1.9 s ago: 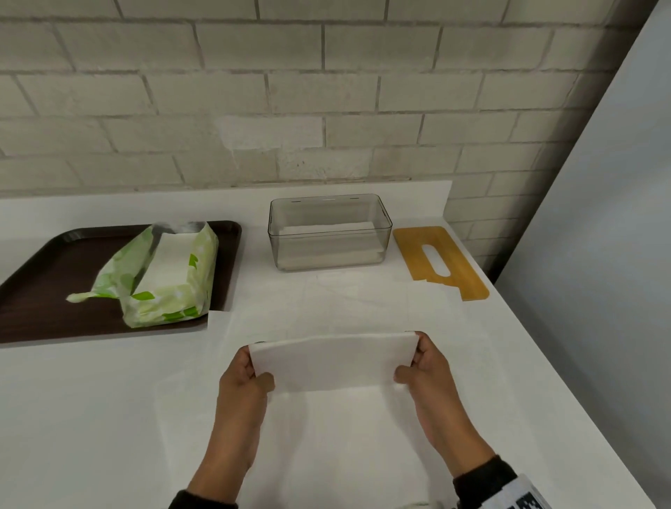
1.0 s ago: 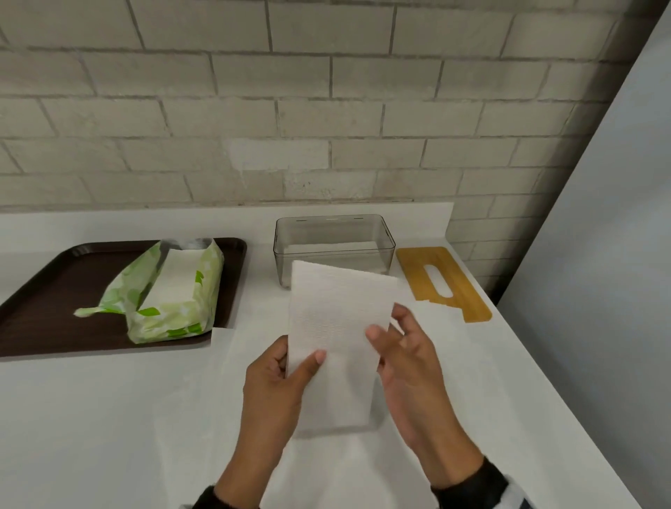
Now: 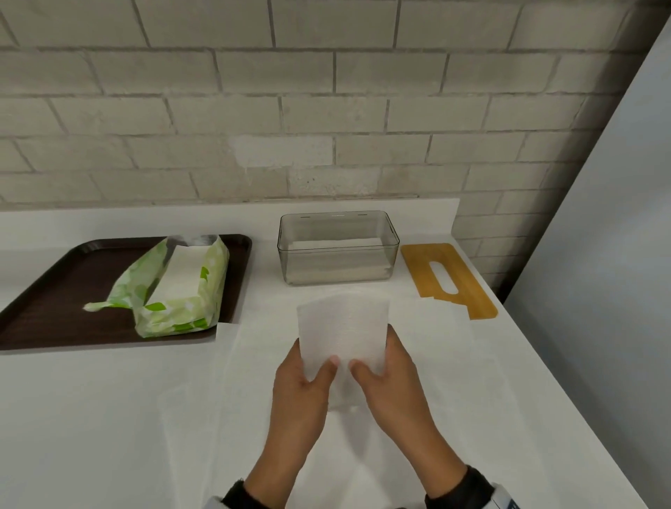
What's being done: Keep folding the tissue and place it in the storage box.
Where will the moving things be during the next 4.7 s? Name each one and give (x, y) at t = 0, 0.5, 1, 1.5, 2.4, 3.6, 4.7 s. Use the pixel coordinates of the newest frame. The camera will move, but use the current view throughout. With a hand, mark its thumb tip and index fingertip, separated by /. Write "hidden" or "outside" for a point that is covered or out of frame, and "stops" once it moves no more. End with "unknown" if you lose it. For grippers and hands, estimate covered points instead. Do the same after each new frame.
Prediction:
stack of folded white tissues: (343, 346) (180, 387) (166, 432) (257, 369) (202, 422) (323, 376) (327, 338)
white tissue sheet: hidden hidden (262, 394) (315, 336) hidden hidden hidden
left hand: (334, 353)/(331, 330) (169, 365)/(164, 359) (152, 406)/(161, 401) (241, 348)/(256, 339) (179, 397)/(194, 386) (303, 327)/(314, 319) (280, 334)/(264, 314)
right hand: (349, 353)/(360, 319) (294, 340)/(289, 332) (266, 334)/(274, 327) (306, 252)/(300, 278) (310, 320)/(308, 326) (338, 321)/(354, 308) (396, 351)/(400, 344)

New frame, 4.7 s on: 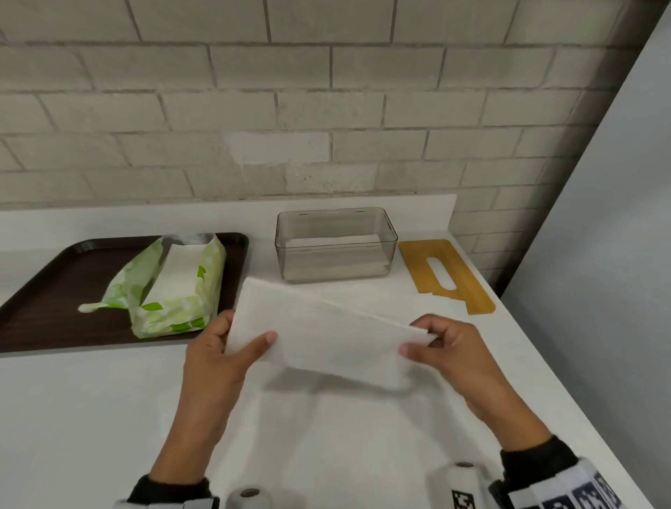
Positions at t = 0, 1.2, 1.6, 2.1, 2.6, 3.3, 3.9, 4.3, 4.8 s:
stack of folded white tissues: (327, 336) (359, 363) (348, 314) (355, 337) (337, 356) (349, 374) (366, 401) (334, 399) (313, 383)
white tissue sheet: hidden hidden hidden hidden hidden hidden hidden (485, 381) (457, 329)
left hand: (280, 333)/(263, 312) (346, 338)/(346, 316) (339, 317)/(325, 292) (344, 335)/(330, 306) (277, 339)/(259, 323) (290, 380)/(297, 363) (372, 419)/(360, 391) (341, 389)/(329, 377) (318, 387)/(301, 357)
right hand: (397, 348)/(401, 341) (358, 317)/(370, 296) (356, 312)/(364, 284) (357, 326)/(364, 296) (397, 378)/(396, 364) (409, 374)/(408, 365) (376, 318)/(379, 307) (468, 319)/(475, 320) (451, 281)/(471, 285)

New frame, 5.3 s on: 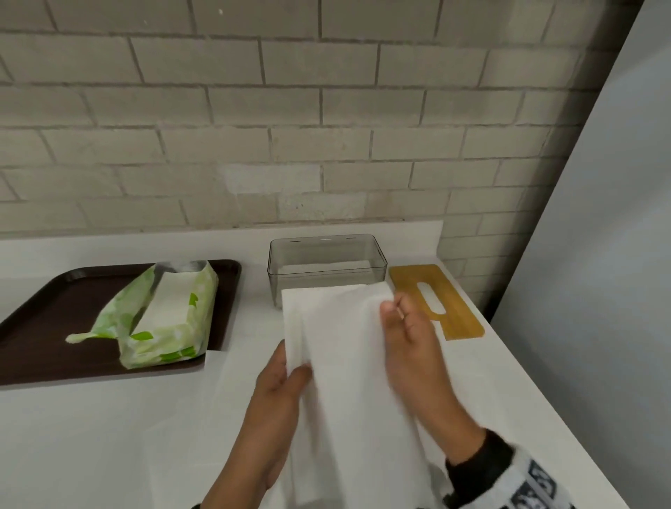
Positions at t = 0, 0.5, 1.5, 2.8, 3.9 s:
stack of folded white tissues: (341, 394) (332, 383) (338, 379) (343, 372) (338, 346)
left hand: (313, 363)/(324, 331) (315, 367)/(319, 339) (274, 384)/(279, 359) (339, 369)/(337, 353) (328, 349)/(326, 318)
right hand: (386, 296)/(376, 319) (362, 323)/(364, 322) (404, 366)/(406, 360) (351, 356)/(359, 326) (352, 351)/(353, 325)

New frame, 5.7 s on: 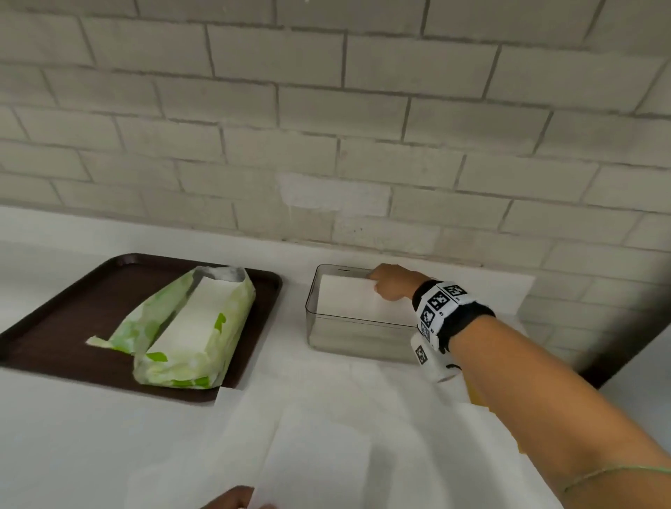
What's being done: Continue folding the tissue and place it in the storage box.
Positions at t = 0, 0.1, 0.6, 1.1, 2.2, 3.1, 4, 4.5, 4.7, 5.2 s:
white tissue sheet: hidden hidden hidden hidden hidden hidden hidden hidden (344, 451) (348, 394)

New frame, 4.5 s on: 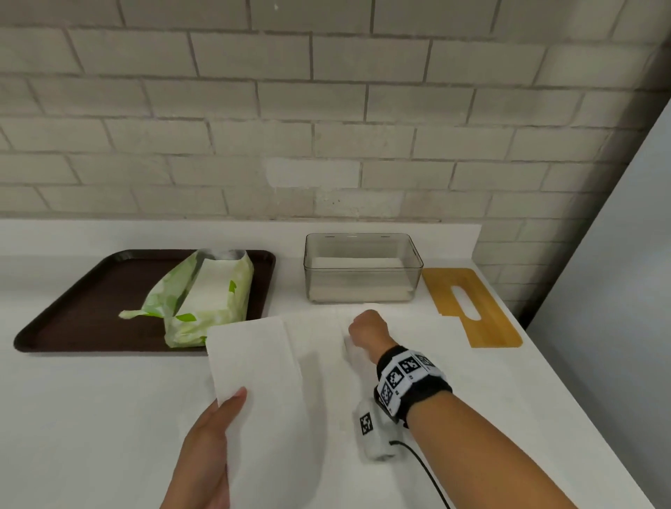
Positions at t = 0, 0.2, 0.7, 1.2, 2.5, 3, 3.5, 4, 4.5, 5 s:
stack of folded white tissues: (264, 409) (244, 419) (270, 413) (346, 398) (247, 417) (325, 407) (358, 356) (365, 371) (364, 401) (370, 393)
white tissue sheet: hidden (352, 370) (354, 301) hidden hidden hidden hidden hidden hidden hidden
left hand: (252, 391)/(263, 383) (230, 396)/(241, 390) (255, 383)/(270, 380) (312, 344)/(346, 354) (229, 395)/(245, 386) (310, 375)/(319, 361) (367, 346)/(335, 310) (294, 360)/(288, 334) (294, 412)/(307, 375) (324, 430)/(333, 406)
right hand: (356, 328)/(352, 332) (326, 340)/(346, 335) (374, 277)/(365, 266) (372, 341)/(374, 342) (367, 242)/(350, 237) (348, 326)/(354, 317) (363, 347)/(382, 312) (416, 382)/(416, 363) (425, 405)/(427, 377) (406, 359)/(413, 338)

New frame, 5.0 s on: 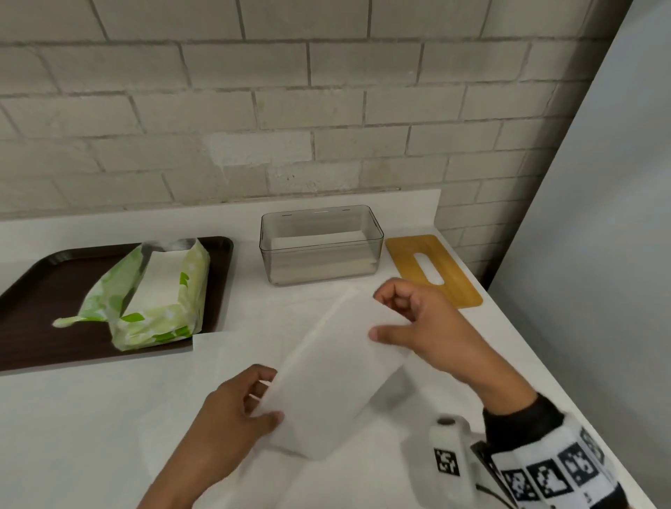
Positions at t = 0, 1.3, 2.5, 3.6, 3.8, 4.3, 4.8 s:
stack of folded white tissues: (330, 373) (266, 319) (286, 391) (237, 425) (239, 422) (304, 398) (314, 349)
white tissue sheet: hidden hidden hidden (328, 354) (328, 334) hidden hidden
left hand: (288, 416)/(294, 391) (258, 320)/(243, 298) (277, 361)/(291, 347) (211, 402)/(225, 384) (210, 395)/(227, 385) (246, 343)/(287, 349) (305, 334)/(287, 304)
right hand: (363, 335)/(368, 313) (303, 387)/(291, 368) (351, 263)/(341, 276) (328, 324)/(350, 310) (318, 292)/(319, 287) (301, 320)/(314, 326) (320, 316)/(330, 290)

